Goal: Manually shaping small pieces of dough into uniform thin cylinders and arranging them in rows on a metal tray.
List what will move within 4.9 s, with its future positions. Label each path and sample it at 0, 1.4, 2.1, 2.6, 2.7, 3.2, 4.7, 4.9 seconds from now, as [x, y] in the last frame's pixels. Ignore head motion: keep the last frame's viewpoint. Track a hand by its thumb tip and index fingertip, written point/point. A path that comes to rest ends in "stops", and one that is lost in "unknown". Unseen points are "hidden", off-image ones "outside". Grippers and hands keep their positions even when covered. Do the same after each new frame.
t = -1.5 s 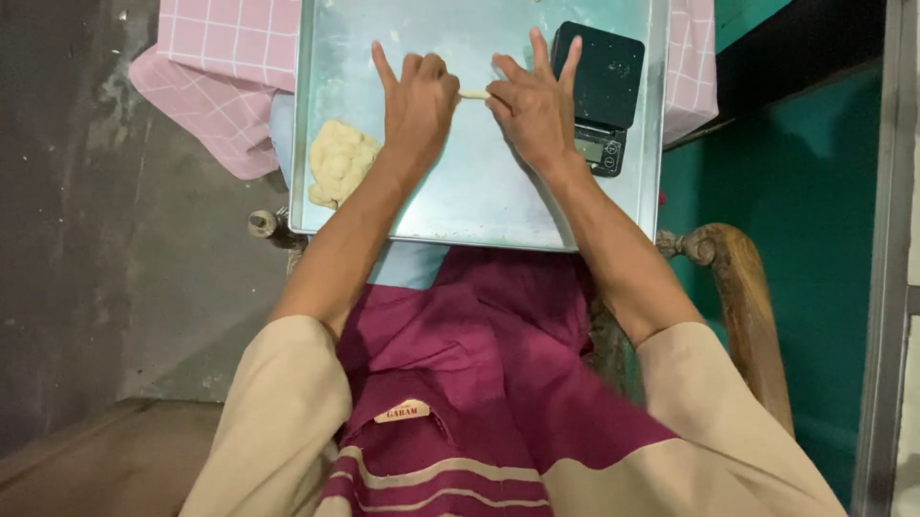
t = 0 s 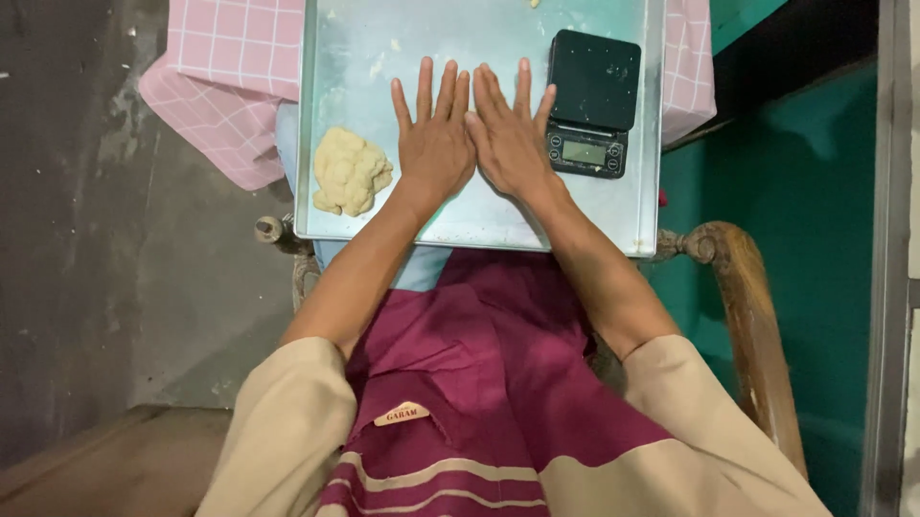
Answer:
thin dough strip: hidden [469, 85] [461, 103] [464, 109] [465, 110] [462, 126] [450, 165] [449, 153]
left hand: [476, 124]/[465, 73] [427, 74]/[430, 93] [448, 134]/[447, 91] [443, 133]/[445, 83] [454, 123]/[452, 73] [446, 160]/[442, 116] [406, 153]/[412, 163] [403, 147]/[409, 160]
right hand: [471, 114]/[479, 69] [488, 86]/[494, 91] [478, 139]/[475, 95] [484, 141]/[486, 93] [474, 129]/[476, 80] [484, 171]/[486, 125] [488, 166]/[477, 154] [470, 166]/[474, 159]

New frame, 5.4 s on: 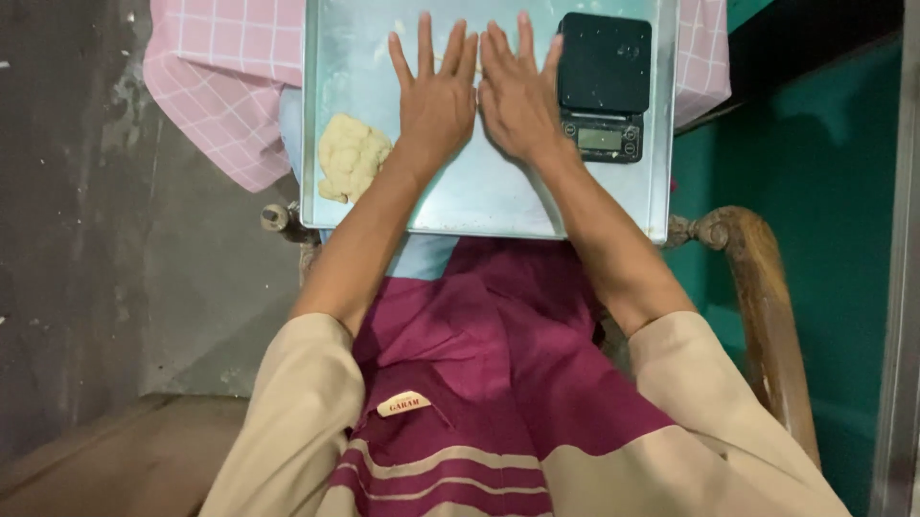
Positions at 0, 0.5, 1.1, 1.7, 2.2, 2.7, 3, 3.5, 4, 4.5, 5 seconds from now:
thin dough strip: [479, 70] [466, 95] [480, 78] [476, 97] [469, 99] [463, 96] [466, 108] [484, 126] [472, 126] [470, 134] [473, 134]
left hand: [467, 82]/[470, 34] [463, 126]/[460, 82] [439, 80]/[451, 79] [469, 133]/[465, 87] [458, 130]/[442, 84] [423, 100]/[430, 103] [457, 114]/[456, 113] [475, 144]/[476, 131] [477, 144]/[473, 126] [473, 138]/[469, 126] [475, 145]/[475, 121]
right hand: [488, 84]/[486, 40] [475, 144]/[486, 93] [498, 82]/[497, 58] [488, 143]/[495, 95] [497, 150]/[505, 102] [517, 134]/[520, 110] [488, 116]/[480, 121] [481, 128]/[485, 117] [479, 132]/[475, 123] [476, 140]/[466, 132] [482, 138]/[474, 134]

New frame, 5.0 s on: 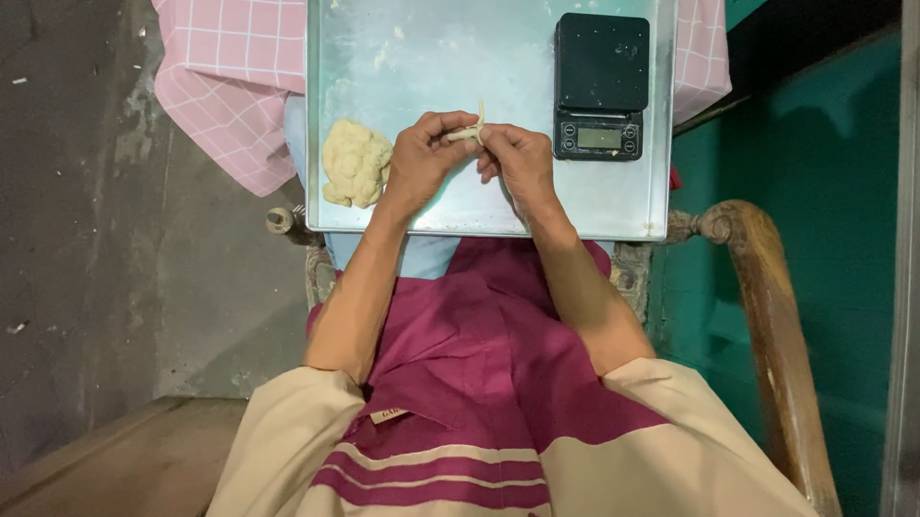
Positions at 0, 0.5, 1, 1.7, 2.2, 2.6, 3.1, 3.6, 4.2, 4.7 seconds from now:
left hand: [474, 142]/[474, 118] [476, 141]/[478, 123] [476, 136]/[477, 126] [470, 144]/[457, 115] [474, 139]/[471, 127] [474, 132]/[469, 120] [459, 126]/[453, 117] [465, 144]/[461, 121] [470, 138]/[470, 130] [471, 136]/[466, 133]

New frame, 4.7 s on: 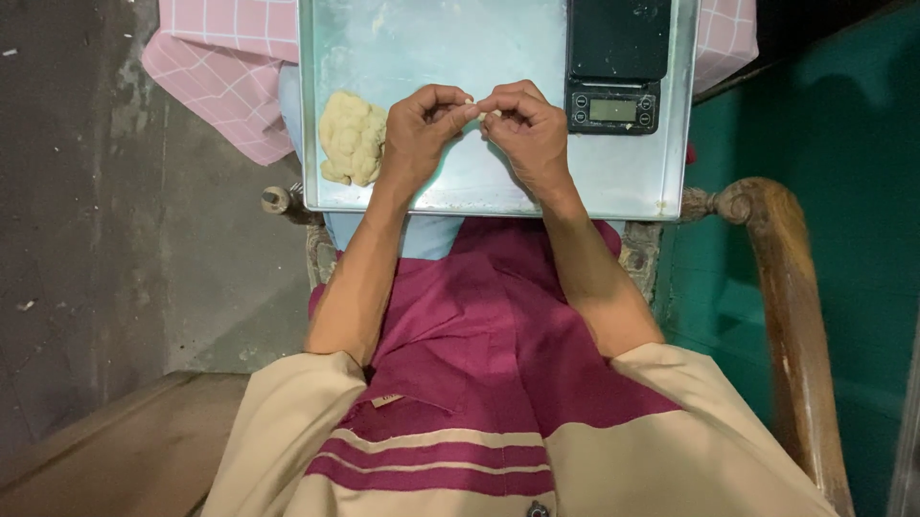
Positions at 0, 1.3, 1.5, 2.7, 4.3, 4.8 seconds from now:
left hand: [475, 108]/[470, 104] [475, 115]/[480, 97] [478, 114]/[479, 98] [461, 109]/[458, 121] outside unknown
right hand: [484, 117]/[476, 111] [490, 109]/[495, 91] [491, 107]/[496, 91] [490, 121]/[487, 105] [503, 124]/[508, 103] [505, 126]/[508, 109]

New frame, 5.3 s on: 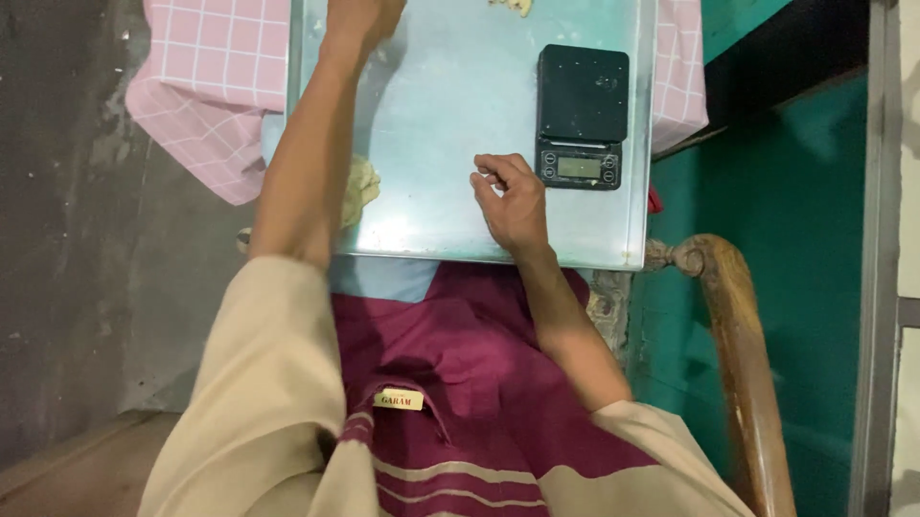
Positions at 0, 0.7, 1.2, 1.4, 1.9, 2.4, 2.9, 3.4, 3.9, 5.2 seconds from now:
small dough ball: hidden hidden hidden [370, 176] [373, 185] [383, 180] [386, 191] [571, 98] [491, 125] [442, 176]
right hand: [473, 176]/[475, 158] [368, 187]/[365, 157] [366, 186]/[364, 182] [373, 187]/[382, 190] [376, 185]/[384, 180] [373, 193]/[380, 174] [391, 195]/[392, 202] [583, 88]/[585, 78] [494, 130]/[498, 117] [439, 187]/[445, 166]

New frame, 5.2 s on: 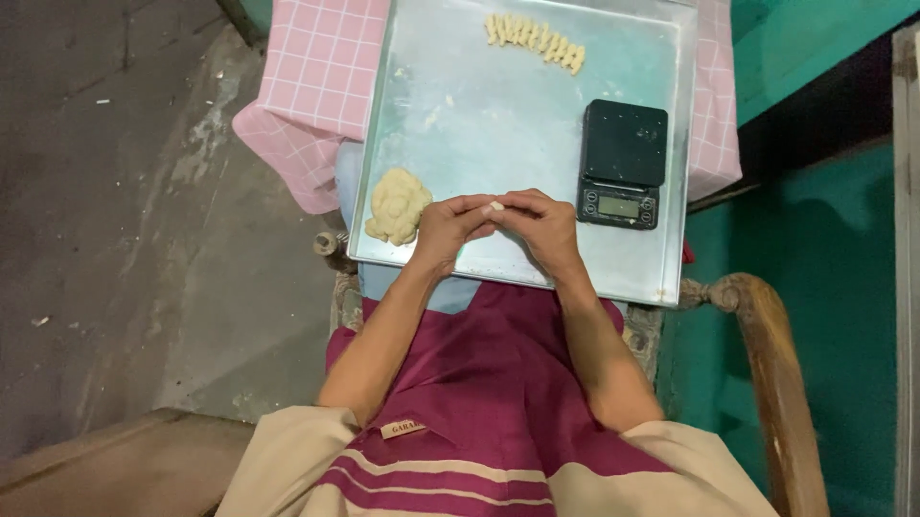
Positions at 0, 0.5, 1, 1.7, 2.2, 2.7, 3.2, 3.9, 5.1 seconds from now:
small dough ball: [496, 207] [495, 209] [496, 202] [495, 206] [497, 204] [490, 209] [543, 185] [636, 162] hidden
left hand: [492, 206]/[494, 199] [494, 203]/[500, 211] [493, 210]/[490, 193] [487, 207]/[487, 202] [489, 205]/[495, 206] [493, 207]/[497, 203] [498, 202]/[498, 194] [502, 210]/[509, 203] [490, 187]/[534, 162]
right hand: [493, 215]/[500, 197] [494, 218]/[500, 193] [496, 209]/[498, 195] [499, 213]/[500, 204] [493, 209]/[497, 196] [488, 218]/[495, 190] [536, 191]/[543, 173] [650, 161]/[656, 144] [513, 203]/[540, 103]

